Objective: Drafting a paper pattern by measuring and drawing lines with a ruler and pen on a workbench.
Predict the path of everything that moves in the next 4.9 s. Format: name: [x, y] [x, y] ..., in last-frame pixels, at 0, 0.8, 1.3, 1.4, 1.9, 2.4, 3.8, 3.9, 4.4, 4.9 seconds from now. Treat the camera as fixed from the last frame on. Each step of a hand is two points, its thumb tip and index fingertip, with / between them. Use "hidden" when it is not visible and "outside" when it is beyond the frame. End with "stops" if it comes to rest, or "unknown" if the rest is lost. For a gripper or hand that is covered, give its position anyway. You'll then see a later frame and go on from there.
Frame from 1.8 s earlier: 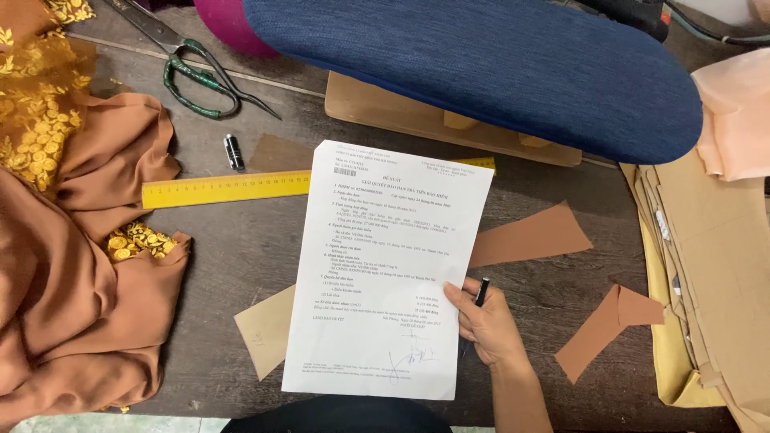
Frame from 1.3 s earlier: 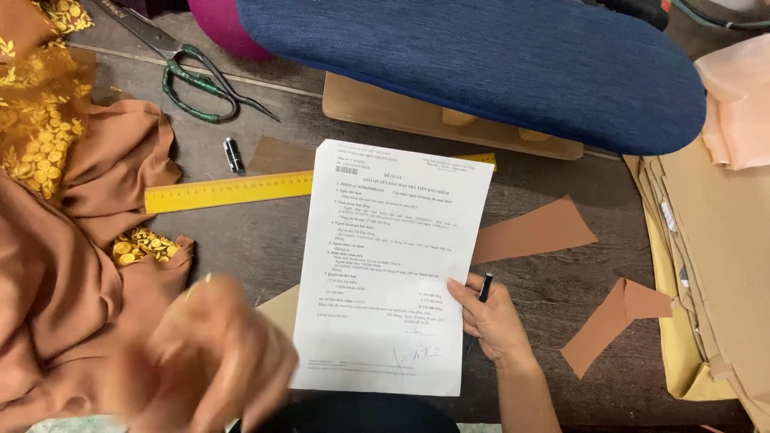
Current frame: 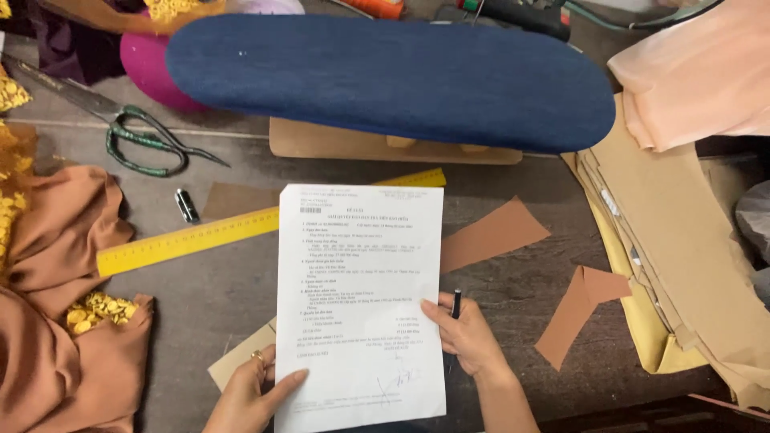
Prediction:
black pen: [456, 309] [461, 306] [526, 257] [548, 236] [548, 211] [501, 235] [603, 193] [555, 218] [470, 299] [464, 307]
tan cardboard pattern piece: [247, 356] [247, 356] [247, 356] [247, 356] [247, 356] [247, 356] [214, 330] [222, 329] [265, 315] [264, 313]
flat brown fabric strip: [490, 237] [490, 237] [490, 237] [490, 237] [477, 237] [475, 241] [535, 211] stops
left hand: [305, 370]/[310, 343] [307, 375]/[311, 345] [304, 365]/[303, 351] [304, 365]/[297, 351] [306, 364]/[304, 346] [277, 331]/[257, 313] [197, 329]/[191, 323] [207, 326]/[202, 321] [260, 314]/[265, 310] [258, 313]/[264, 308]
right hand: [424, 303]/[411, 297] [430, 300]/[419, 297] [501, 248]/[499, 248] [525, 230]/[528, 231] [527, 217]/[537, 215] [471, 228]/[475, 234] [589, 191]/[593, 196] [528, 215]/[545, 211] [444, 284]/[442, 291] [430, 291]/[430, 291]

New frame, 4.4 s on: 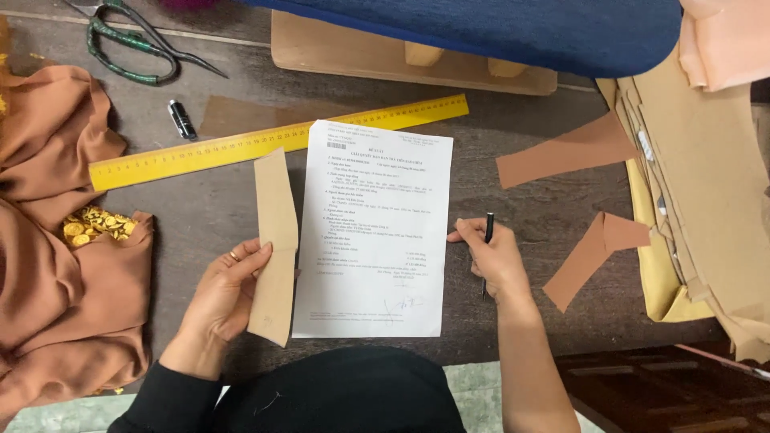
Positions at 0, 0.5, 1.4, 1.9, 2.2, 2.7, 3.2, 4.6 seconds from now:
white printed paper sheet: [374, 230] [374, 230] [374, 230] [377, 230] [388, 222] [404, 214] [414, 219] [416, 230]
black pen: [488, 244] [482, 252] [485, 213] [485, 187] [496, 198] [505, 230] [513, 260] [514, 260]
tan cardboard pattern piece: [276, 247] [276, 244] [262, 244] [261, 239] stops
left hand: [270, 246]/[274, 243] [268, 245]/[274, 241] [250, 249]/[256, 243] [250, 247]/[256, 243] [242, 249]/[246, 244] [229, 246]/[233, 240] [232, 247]/[234, 240] [226, 252]/[222, 244]
right hand: [463, 227]/[459, 235] [448, 234]/[448, 234] [451, 188]/[451, 200] [450, 167]/[454, 175] [464, 173]/[469, 182] [483, 197]/[488, 215] [493, 225]/[485, 242] [482, 236]/[488, 245]

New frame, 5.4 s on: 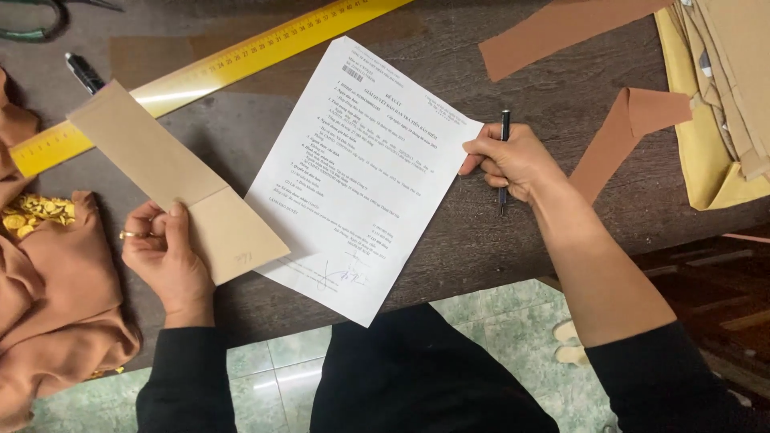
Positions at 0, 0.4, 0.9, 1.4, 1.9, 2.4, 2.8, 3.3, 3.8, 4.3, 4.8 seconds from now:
white printed paper sheet: [356, 179] [361, 174] [360, 160] [363, 161] [362, 159] [363, 157] [361, 156] [360, 156] [364, 157] [366, 177] [366, 180]
black pen: [504, 160] [503, 129] [501, 105] [500, 100] [501, 100] [502, 99] [503, 99] [502, 100] [504, 100] [500, 107] [499, 138]
tan cardboard pattern piece: [180, 188] [186, 190] [200, 194] [206, 193] [209, 192] [210, 191] [208, 192] [206, 190] [207, 190] [202, 187] [179, 213]
left hand: [173, 207]/[163, 213] [176, 208]/[168, 214] [184, 210]/[175, 213] [190, 206]/[182, 204] [192, 204]/[183, 205] [192, 205]/[182, 204] [191, 205]/[184, 206] [190, 205]/[183, 208] [191, 205]/[185, 208] [189, 203]/[184, 206] [155, 223]/[159, 236]
right hand: [465, 146]/[481, 153] [461, 118]/[472, 128] [455, 91]/[468, 105] [455, 85]/[469, 95] [455, 85]/[469, 95] [456, 85]/[469, 93] [457, 83]/[470, 94] [456, 85]/[470, 93] [459, 83]/[472, 94] [448, 91]/[464, 104] [450, 115]/[459, 125]

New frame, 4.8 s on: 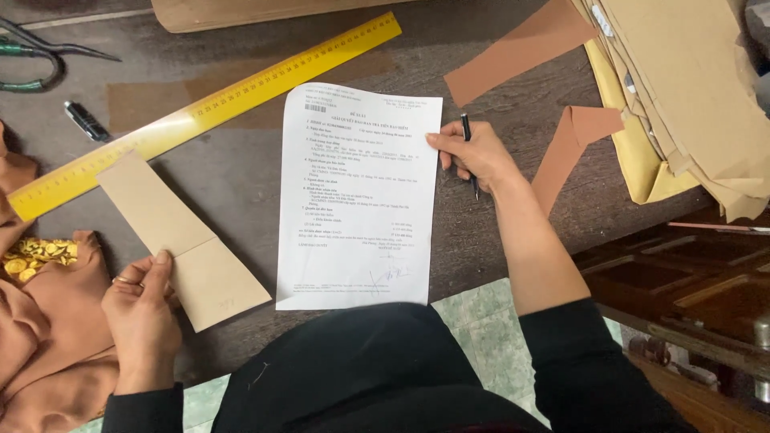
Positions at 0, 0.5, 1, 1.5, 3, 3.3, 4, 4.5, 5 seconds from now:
white printed paper sheet: [359, 198] [361, 197] [380, 192] [395, 171] [311, 202] stops
black pen: [470, 155] [473, 187] [490, 166] [516, 140] [352, 249] [483, 170] [433, 201] [379, 217] [381, 219]
tan cardboard pattern piece: [184, 243] [199, 235] [190, 238] [201, 239] [86, 195] [304, 223] [325, 212] [327, 213] [308, 215]
left hand: [162, 254]/[166, 266] [183, 255]/[177, 256] [180, 254]/[176, 260] [190, 257]/[190, 261] [88, 240]/[80, 241] [295, 194]/[307, 193] [314, 191]/[318, 179] [316, 193]/[316, 180] [314, 273]/[319, 266]
right hand: [428, 138]/[435, 146] [434, 165]/[439, 175] [453, 142]/[453, 155] [474, 123]/[476, 135] [331, 256]/[333, 263] [542, 141]/[451, 162] [418, 205]/[409, 184] [368, 223]/[350, 211] [372, 225]/[352, 212]

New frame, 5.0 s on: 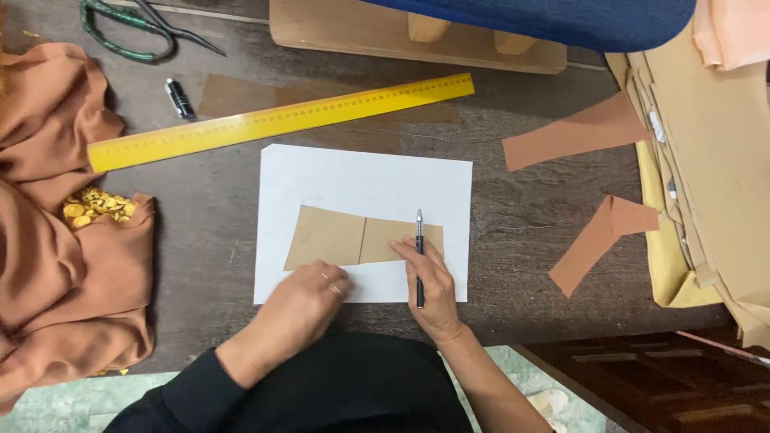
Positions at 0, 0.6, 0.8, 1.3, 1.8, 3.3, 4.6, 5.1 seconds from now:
white printed paper sheet: [365, 225] [365, 225] [365, 225] [353, 232] [343, 235] stops
black pen: [420, 259] [469, 257] [498, 256] [490, 262] [474, 268] [504, 226] [481, 221] [484, 219]
tan cardboard pattern piece: [363, 239] [354, 243] [354, 243] [354, 243] [333, 248] [384, 196] [375, 193] [374, 192]
left hand: [345, 293]/[350, 288] [240, 259]/[238, 252] [246, 249]/[244, 242] [251, 244]/[245, 234] [271, 244]/[257, 229] [317, 188]/[311, 192] [348, 211]/[364, 200] [280, 132]/[280, 103]
right hand: [409, 261]/[395, 245] [456, 251]/[450, 231] [482, 248]/[483, 233] [476, 256]/[469, 245] [458, 266]/[448, 255] [497, 218]/[482, 209] [469, 216]/[451, 210] [470, 220]/[455, 205]

